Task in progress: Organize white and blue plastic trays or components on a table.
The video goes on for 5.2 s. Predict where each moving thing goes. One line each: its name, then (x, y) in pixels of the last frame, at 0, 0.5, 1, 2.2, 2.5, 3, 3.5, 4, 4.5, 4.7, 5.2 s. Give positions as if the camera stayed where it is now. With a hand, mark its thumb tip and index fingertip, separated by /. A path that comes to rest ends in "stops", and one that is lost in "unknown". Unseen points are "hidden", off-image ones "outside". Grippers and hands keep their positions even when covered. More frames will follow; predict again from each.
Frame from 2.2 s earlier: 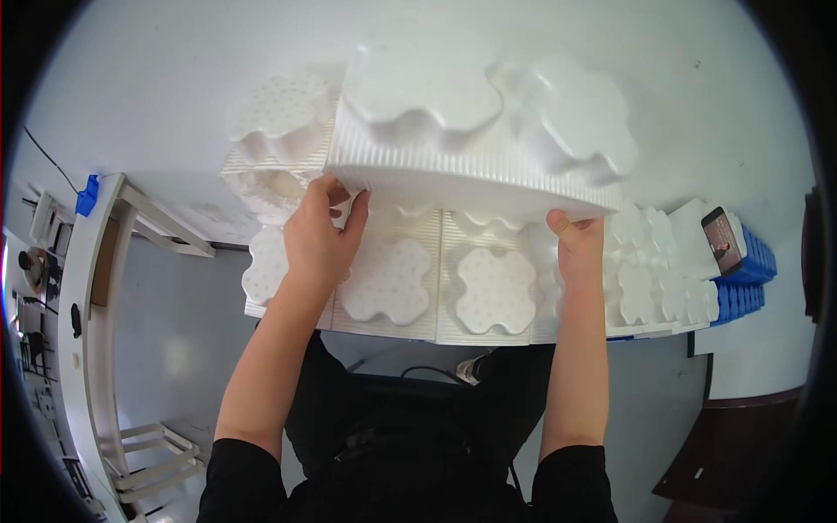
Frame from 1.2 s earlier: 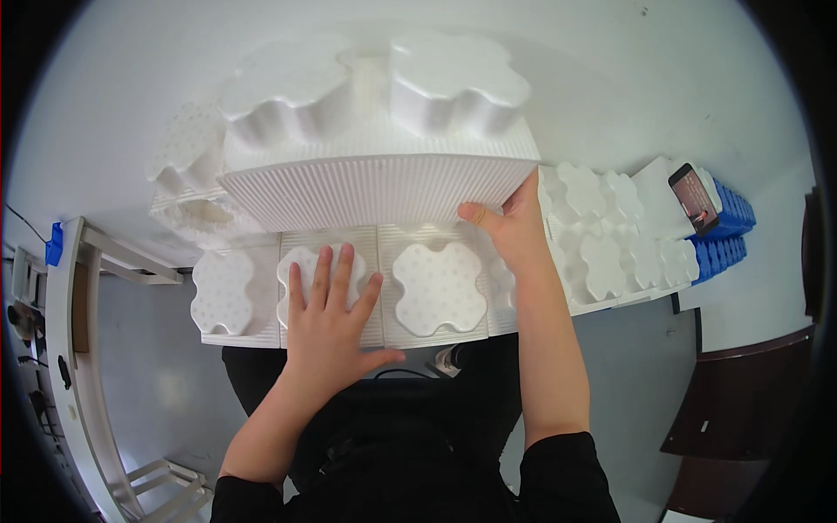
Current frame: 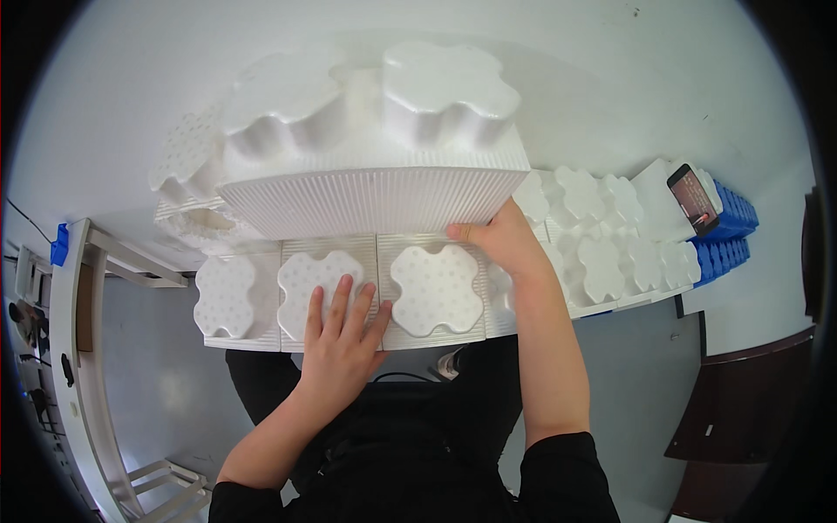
long white two-stud foam block: (375, 146) (375, 147) (378, 148) (379, 153) (374, 153) (474, 115) (484, 135) (488, 138) (576, 173) (676, 245) (570, 153)
left hand: (379, 355)/(379, 314) (377, 361)/(381, 317) (321, 196)/(305, 94) (320, 208)/(280, 169) (301, 223)/(269, 172) (370, 176)/(265, 65) (416, 205)/(347, 122) (413, 208)/(359, 139) (467, 276)/(427, 196) (470, 273)/(434, 194) (455, 269)/(421, 185)
right hand: (447, 225)/(460, 182) (442, 235)/(454, 188) (445, 234)/(466, 182) (475, 212)/(487, 151) (461, 208)/(473, 162) (656, 184)/(621, 145) (608, 166)/(583, 159) (609, 160)/(591, 155) (673, 221)/(657, 197) (674, 220)/(659, 196) (676, 217)/(666, 193)

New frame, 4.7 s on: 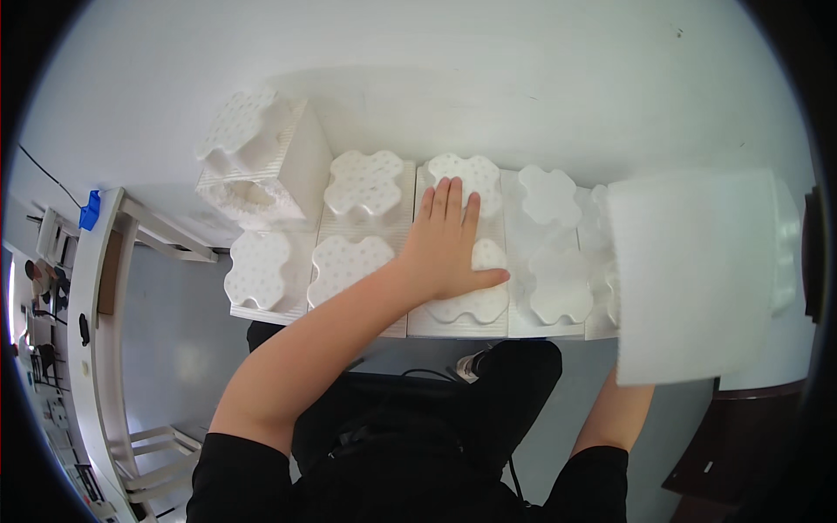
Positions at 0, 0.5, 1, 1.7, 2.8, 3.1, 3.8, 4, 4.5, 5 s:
long white two-stud foam block: (700, 272) (606, 170) (542, 161) (537, 156) (518, 170) (520, 164) (521, 172) stops
left hand: (499, 278)/(471, 197) (485, 272)/(460, 187) (457, 233)/(432, 159) (456, 221)/(411, 149) (449, 186)/(432, 112) (448, 175)/(428, 108) (445, 199)/(422, 123) (446, 228)/(413, 155) (439, 238)/(417, 178) (438, 236)/(416, 170)
right hand: (701, 246)/(689, 221) (702, 244)/(695, 219) (662, 214)/(639, 199) (644, 200)/(628, 189) (607, 140)/(608, 119) (596, 136)/(598, 113) (608, 170)/(627, 147) (598, 242)/(630, 225) (547, 274)/(561, 254) (548, 273)/(559, 255)

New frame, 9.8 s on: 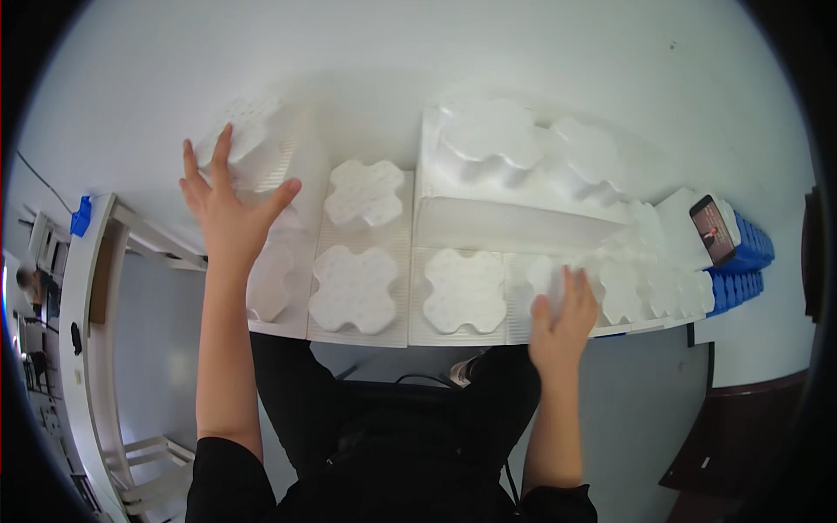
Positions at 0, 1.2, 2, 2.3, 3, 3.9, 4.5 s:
damaged white single-stud foam block: (262, 167) (257, 160) (211, 160) (353, 308) (677, 307) (650, 272) (642, 277)
left hand: (282, 181)/(233, 135) (263, 162)/(210, 131) (216, 227)/(90, 182) (404, 474)/(251, 381) (317, 284)/(308, 248) unknown
right hand: (548, 300)/(568, 271) (529, 302)/(554, 270) (522, 308)/(558, 270) (356, 451)/(515, 339) (656, 353)/(712, 355) (625, 312)/(692, 311) (609, 317)/(674, 311)

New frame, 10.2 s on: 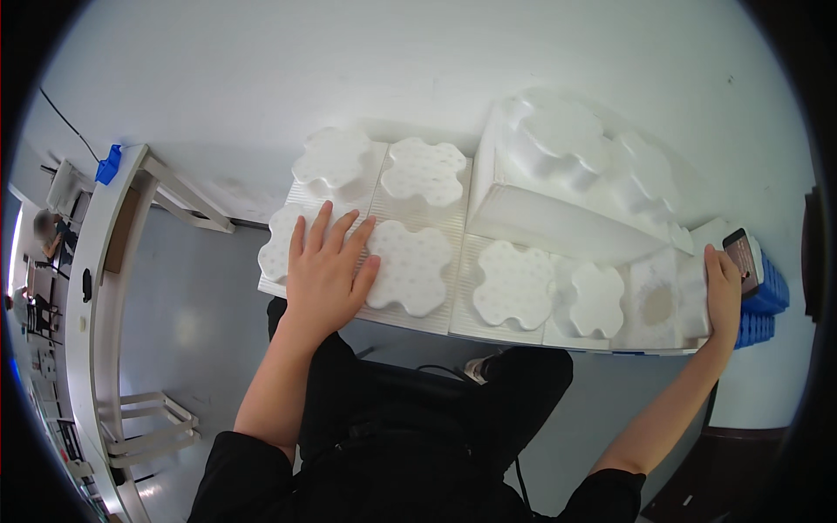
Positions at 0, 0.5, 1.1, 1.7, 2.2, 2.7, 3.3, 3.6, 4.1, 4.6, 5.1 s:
left hand: (371, 259)/(369, 221) (329, 280)/(305, 234) (341, 270)/(313, 234) (334, 280)/(309, 243) (335, 281)/(309, 244) (334, 276)/(311, 242) (332, 282)/(310, 251) (331, 286)/(310, 258) (317, 242)/(285, 177) (363, 176)/(354, 134) (365, 197)/(350, 137)
right hand: (710, 248)/(709, 270) (710, 249)/(708, 264) (415, 302)/(415, 249) (401, 315)/(400, 256) stops

